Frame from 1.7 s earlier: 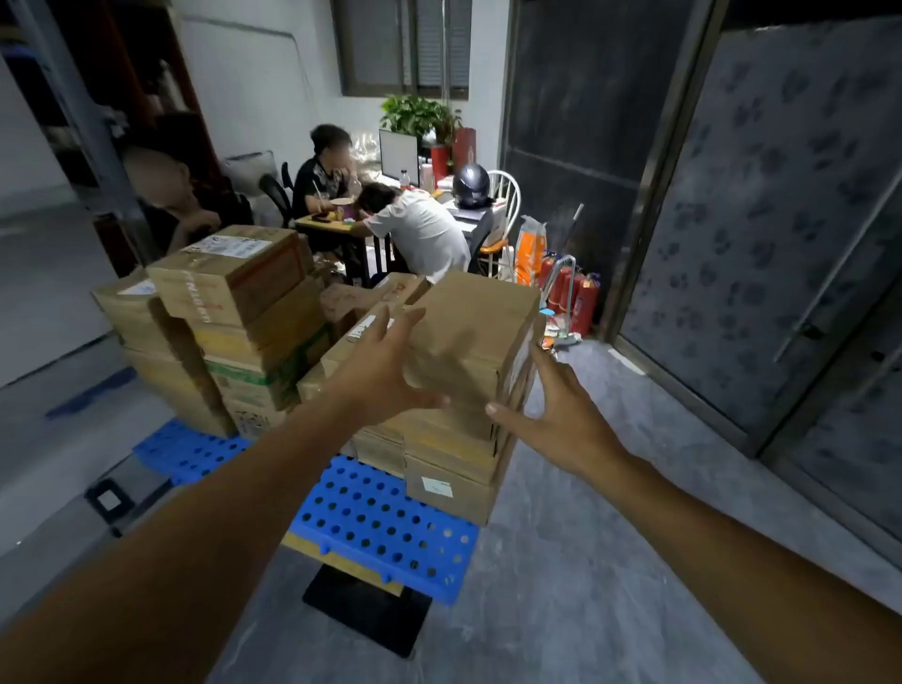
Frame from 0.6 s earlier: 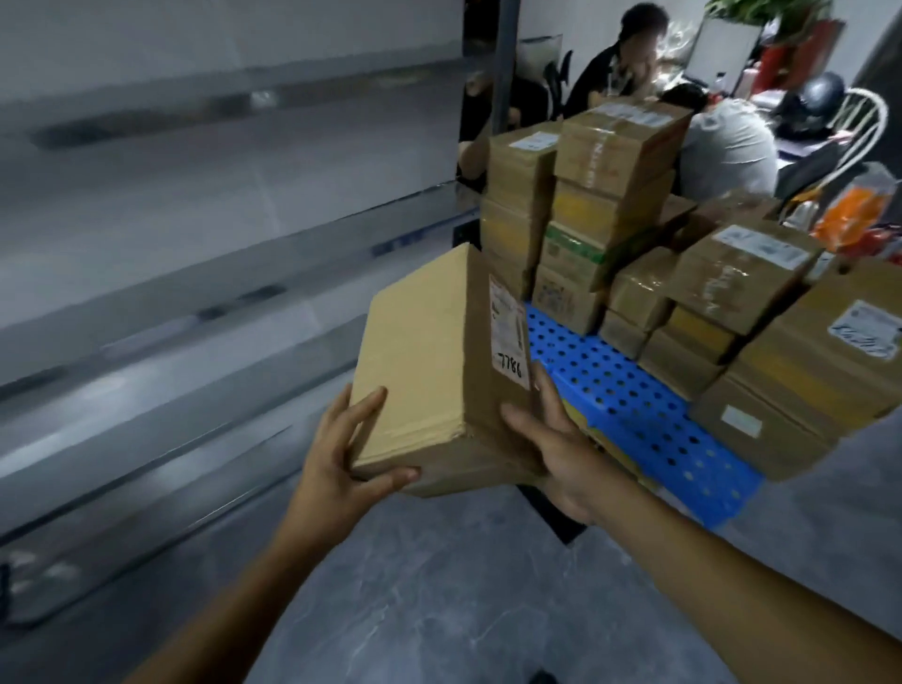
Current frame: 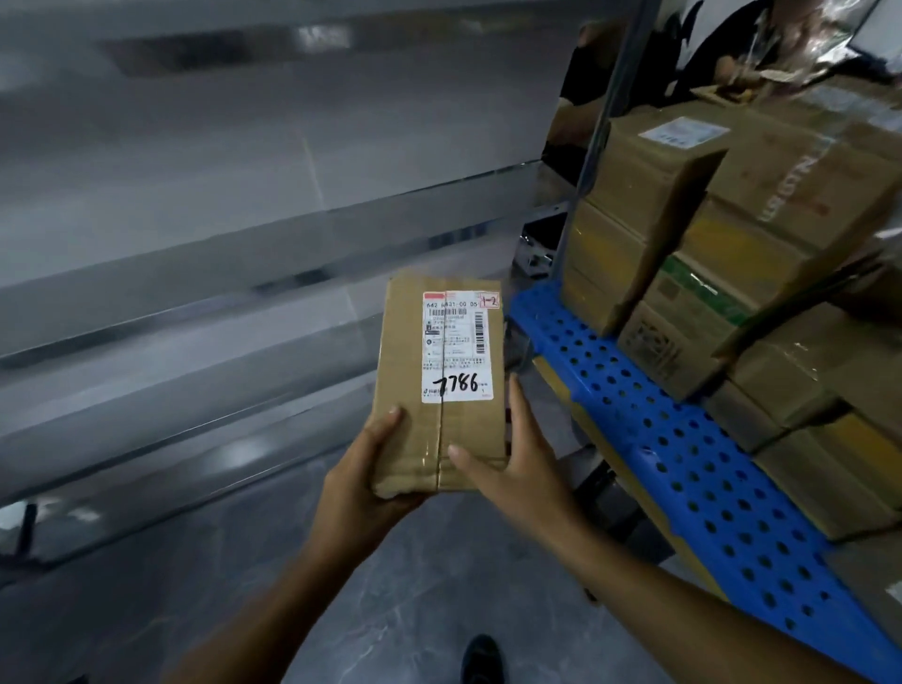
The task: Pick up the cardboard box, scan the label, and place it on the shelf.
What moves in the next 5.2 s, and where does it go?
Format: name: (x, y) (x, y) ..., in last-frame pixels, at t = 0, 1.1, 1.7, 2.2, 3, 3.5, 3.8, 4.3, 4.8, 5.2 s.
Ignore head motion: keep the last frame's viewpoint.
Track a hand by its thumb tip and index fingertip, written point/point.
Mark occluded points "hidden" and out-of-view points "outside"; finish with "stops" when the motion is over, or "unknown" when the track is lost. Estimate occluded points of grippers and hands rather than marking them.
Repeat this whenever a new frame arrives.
cardboard box marked 7786: (441, 381) (380, 315) (369, 347) (301, 390) (66, 552) outside hidden hidden outside hidden
black handheld barcode scanner with strap: hidden (439, 306) (439, 363) (410, 374) (272, 504) outside hidden hidden outside outside
left hand: (440, 491)/(400, 404) (386, 366)/(364, 331) (381, 413)/(353, 374) (316, 494)/(273, 424) (150, 647)/(65, 556) outside unknown
right hand: (450, 450)/(507, 375) (428, 319)/(444, 301) (434, 348)/(435, 358) (417, 380)/(393, 348) (273, 556)/(277, 419) outside outside outside outside outside

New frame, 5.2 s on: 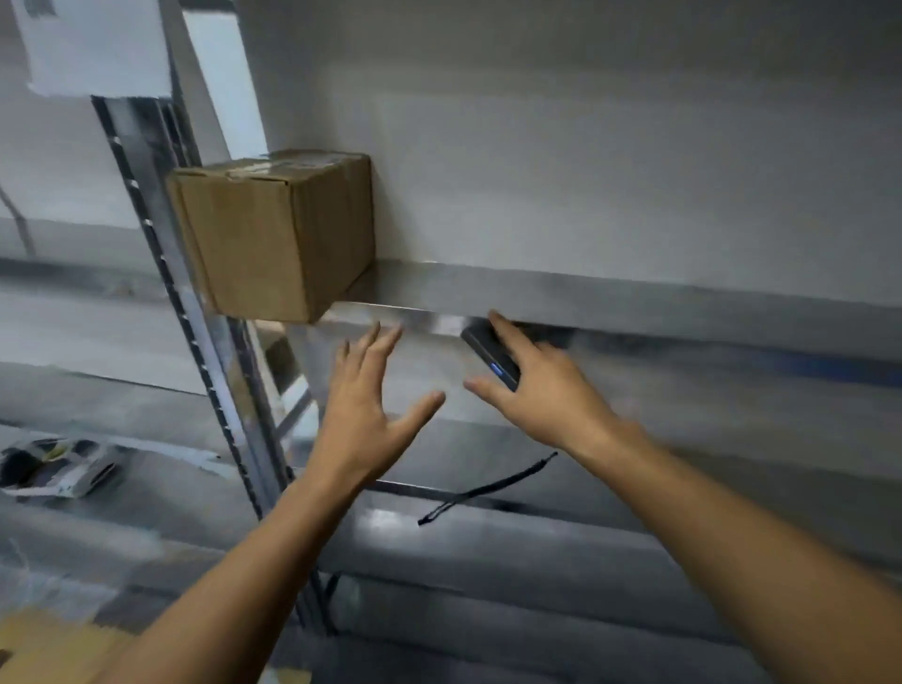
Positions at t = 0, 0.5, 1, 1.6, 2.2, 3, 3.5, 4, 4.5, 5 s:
cardboard box with yellow tape stripe: hidden hidden hidden hidden hidden hidden outside outside outside (522, 369)
black handheld barcode scanner with strap: (493, 354) outside hidden hidden hidden hidden hidden outside outside (742, 391)
left hand: (440, 389)/(396, 321) outside unknown
right hand: (466, 379)/(495, 308) outside unknown

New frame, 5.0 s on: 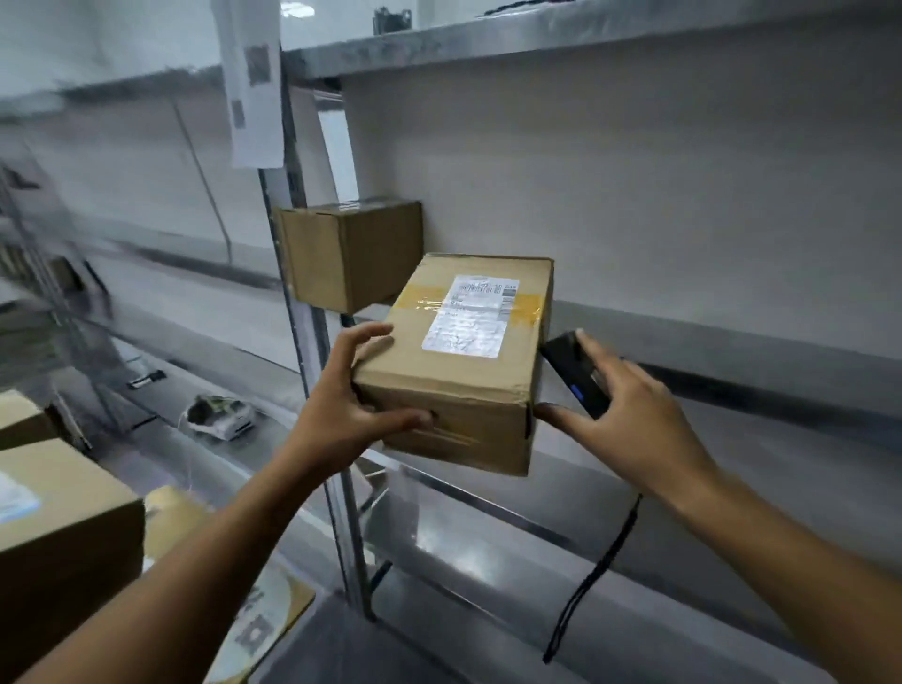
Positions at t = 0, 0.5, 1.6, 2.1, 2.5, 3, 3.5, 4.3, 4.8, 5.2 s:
cardboard box with yellow tape stripe: (462, 355) (423, 272) hidden hidden hidden hidden hidden hidden hidden hidden
black handheld barcode scanner with strap: (576, 374) (484, 272) hidden hidden hidden hidden hidden hidden hidden hidden
left hand: (428, 422)/(389, 325) (423, 305)/(403, 258) outside unknown
right hand: (538, 406)/(580, 325) (456, 287)/(490, 252) unknown

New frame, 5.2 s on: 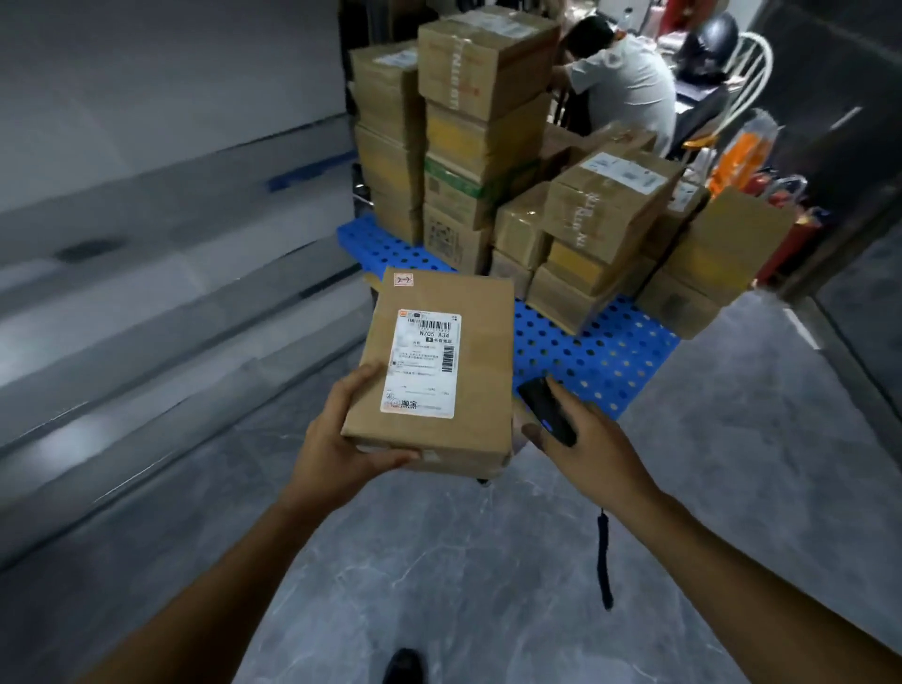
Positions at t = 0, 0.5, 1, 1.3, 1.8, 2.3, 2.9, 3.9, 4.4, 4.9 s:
cardboard box with small white side sticker: (437, 369) outside outside outside outside outside stops
small cardboard box with BTN tape: (610, 202) (610, 202) (610, 202) (610, 202) (610, 202) (610, 202) (610, 202) (607, 197) (606, 205) (444, 286)
black handheld barcode scanner with strap: (547, 409) (89, 272) outside outside outside outside (191, 327) (681, 235) (668, 233) (552, 321)
left hand: (417, 463)/(375, 364) outside unknown
right hand: (528, 427)/(551, 372) (29, 313)/(103, 233) outside outside outside outside (149, 328)/(213, 306) (664, 223)/(699, 221) (658, 225)/(671, 213) (547, 325)/(538, 306)

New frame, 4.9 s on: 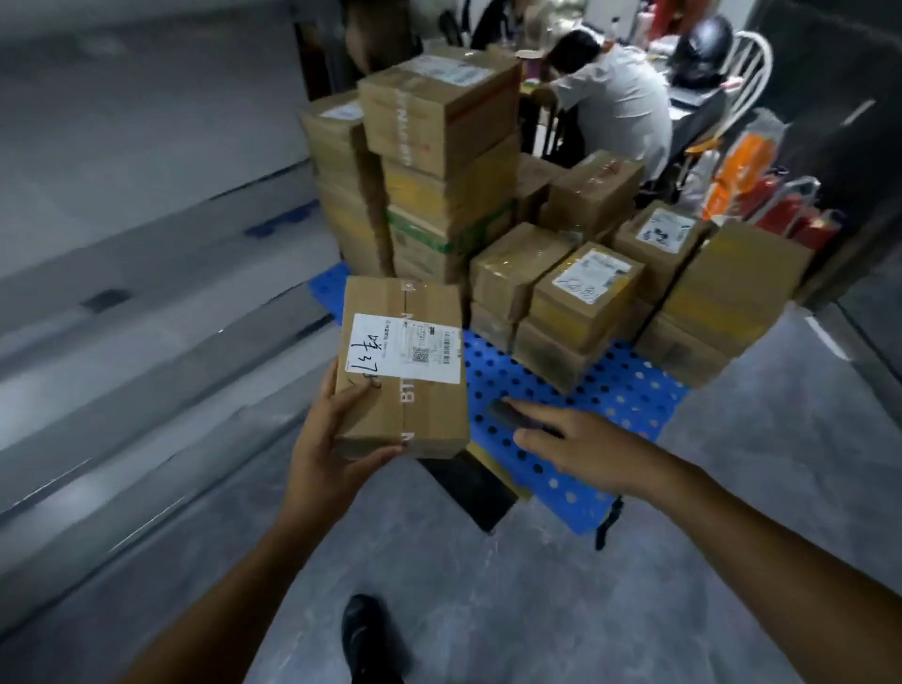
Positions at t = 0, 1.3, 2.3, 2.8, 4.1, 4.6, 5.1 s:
small cardboard box with BTN tape: (403, 367) outside outside outside hidden hidden hidden
small yellow-taped cardboard box: (586, 293) (586, 293) (586, 293) (586, 293) (586, 293) (591, 288) (577, 317)
black handheld barcode scanner with strap: (520, 419) outside outside outside (599, 372) (632, 338) (648, 372)
right hand: (511, 432)/(505, 395) outside outside outside (577, 369)/(630, 356) (615, 332)/(650, 330) (631, 378)/(647, 347)

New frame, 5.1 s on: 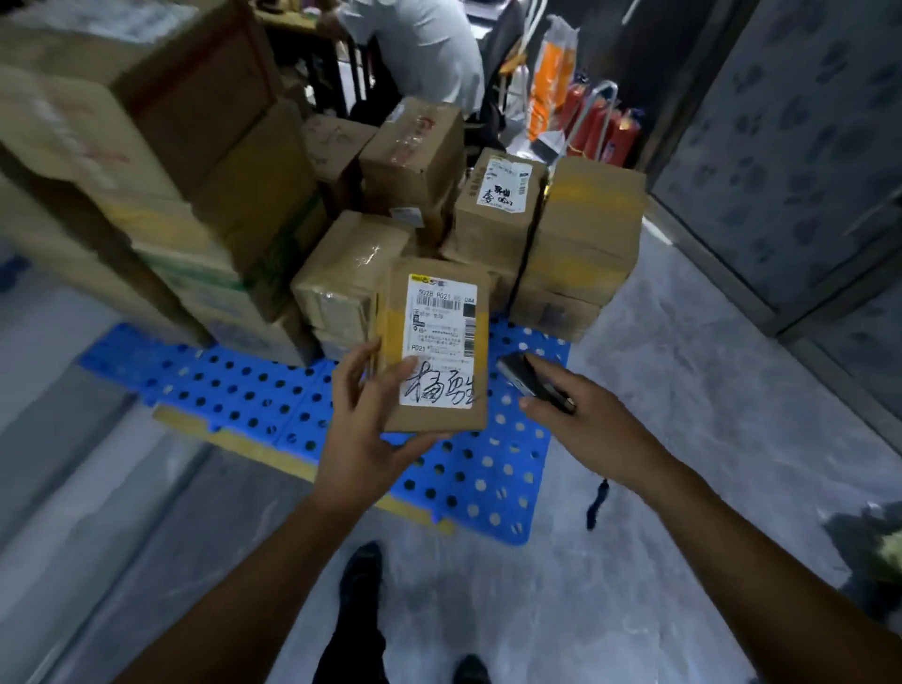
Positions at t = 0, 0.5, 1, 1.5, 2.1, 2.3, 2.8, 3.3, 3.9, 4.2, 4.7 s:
small yellow-taped cardboard box: (437, 344) (130, 611) hidden hidden hidden hidden hidden hidden hidden hidden hidden
large cardboard box with BTN tape and red print: (134, 92) (134, 92) (134, 92) (134, 92) (134, 92) (134, 92) (134, 92) (134, 92) (134, 92) (134, 92) (109, 76)
black handheld barcode scanner with strap: (534, 382) (316, 567) outside hidden hidden hidden hidden outside (180, 237) (195, 122) (214, 104)
left hand: (439, 437)/(412, 361) (217, 669)/(143, 617) unknown
right hand: (519, 399)/(525, 348) (313, 595)/(269, 523) unknown

